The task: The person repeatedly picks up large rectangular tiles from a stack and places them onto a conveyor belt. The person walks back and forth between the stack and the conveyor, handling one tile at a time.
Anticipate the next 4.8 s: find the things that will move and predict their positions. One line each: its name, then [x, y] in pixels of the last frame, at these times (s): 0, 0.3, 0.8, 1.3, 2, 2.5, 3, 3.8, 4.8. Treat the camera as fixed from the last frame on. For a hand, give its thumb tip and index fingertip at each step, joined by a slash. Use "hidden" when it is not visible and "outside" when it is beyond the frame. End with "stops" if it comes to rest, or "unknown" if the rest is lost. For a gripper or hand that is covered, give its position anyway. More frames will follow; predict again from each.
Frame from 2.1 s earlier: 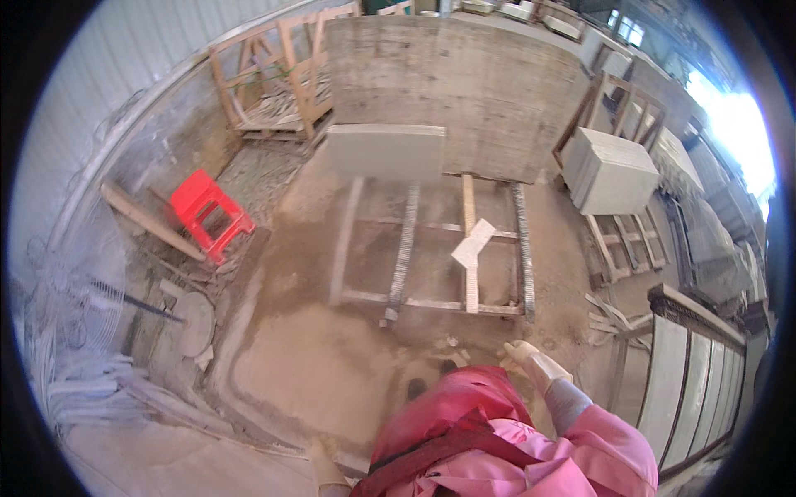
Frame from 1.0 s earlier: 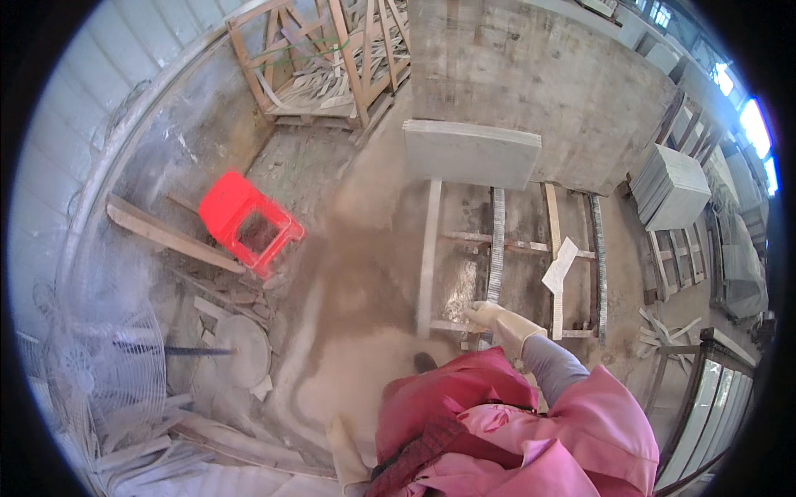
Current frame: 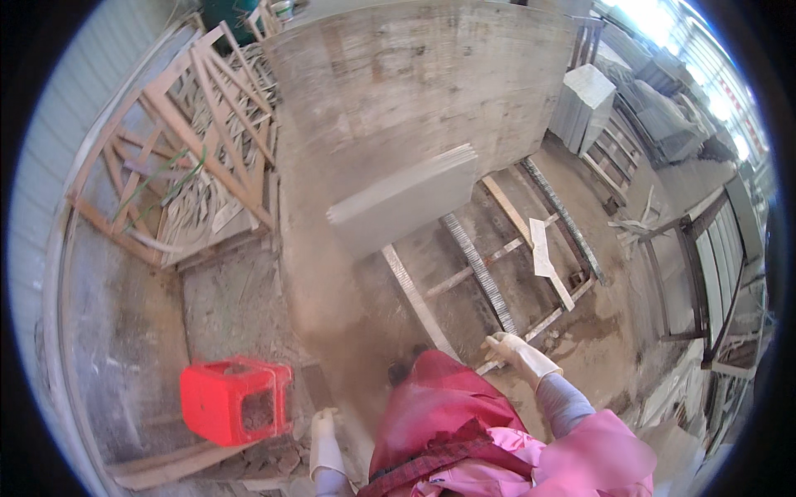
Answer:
white rectangular marble tile: [408, 207] [408, 207] [408, 207] [412, 203] [421, 227] [417, 243] [407, 300] [421, 315] [445, 468]
left hand: [326, 408]/[334, 410] [329, 379]/[336, 382] [334, 338]/[338, 343] [335, 301]/[334, 303] [340, 269]/[337, 264] [328, 267]/[331, 268] [280, 277]/[282, 279] [304, 231]/[302, 237] [444, 341]/[430, 345]
right hand: [488, 340]/[486, 347] [482, 313]/[480, 323] [467, 237]/[468, 244] [468, 158]/[482, 162] [481, 168]/[487, 176] [496, 196]/[493, 203] [522, 268]/[517, 276] [595, 372]/[573, 380] outside

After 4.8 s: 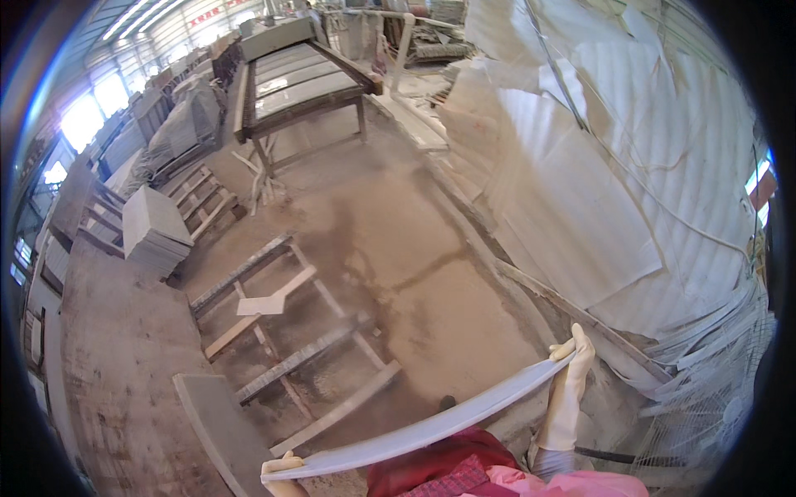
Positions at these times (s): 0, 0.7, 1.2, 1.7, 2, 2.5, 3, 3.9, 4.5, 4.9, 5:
white rectangular marble tile: [438, 426] [465, 328] [423, 214] [371, 171] [345, 148] [325, 122] [313, 116] [311, 121] [308, 117] [316, 128] [315, 126]
left hand: [287, 457]/[294, 466] [328, 318]/[330, 321] [298, 234]/[302, 238] [270, 217]/[275, 218] [256, 189]/[259, 190] [255, 139]/[257, 139] [253, 130]/[256, 129] [251, 139]/[251, 139] [249, 129]/[247, 129] [260, 155]/[265, 171] [260, 153]/[266, 170]
right hand: [579, 326]/[570, 346] [616, 274]/[602, 293] [545, 146]/[533, 163] [444, 95]/[438, 108] [411, 79]/[406, 89] [396, 71]/[387, 79] [378, 71]/[371, 78] [360, 76]/[359, 83] [360, 85]/[364, 88] [363, 85]/[367, 88] [370, 82]/[371, 86]

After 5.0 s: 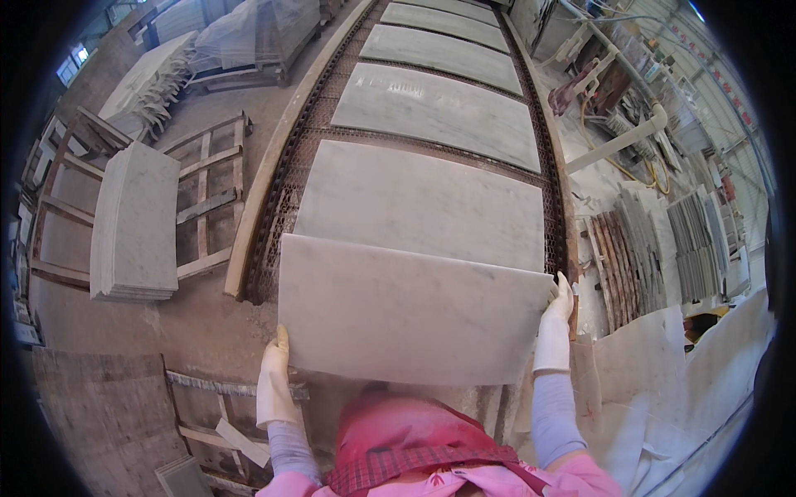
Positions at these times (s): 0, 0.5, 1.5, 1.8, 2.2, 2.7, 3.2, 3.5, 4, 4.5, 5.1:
white rectangular marble tile: [412, 313] [410, 307] [404, 334] [403, 336] [402, 335] [398, 331] [394, 327] [401, 335] [404, 330] stops
left hand: [281, 325]/[287, 338] [281, 315]/[281, 332] [273, 335]/[277, 346] [276, 341]/[278, 352] [272, 340]/[273, 353] unknown
right hand: [562, 279]/[556, 275] [535, 331]/[522, 338] [523, 355]/[512, 365] stops

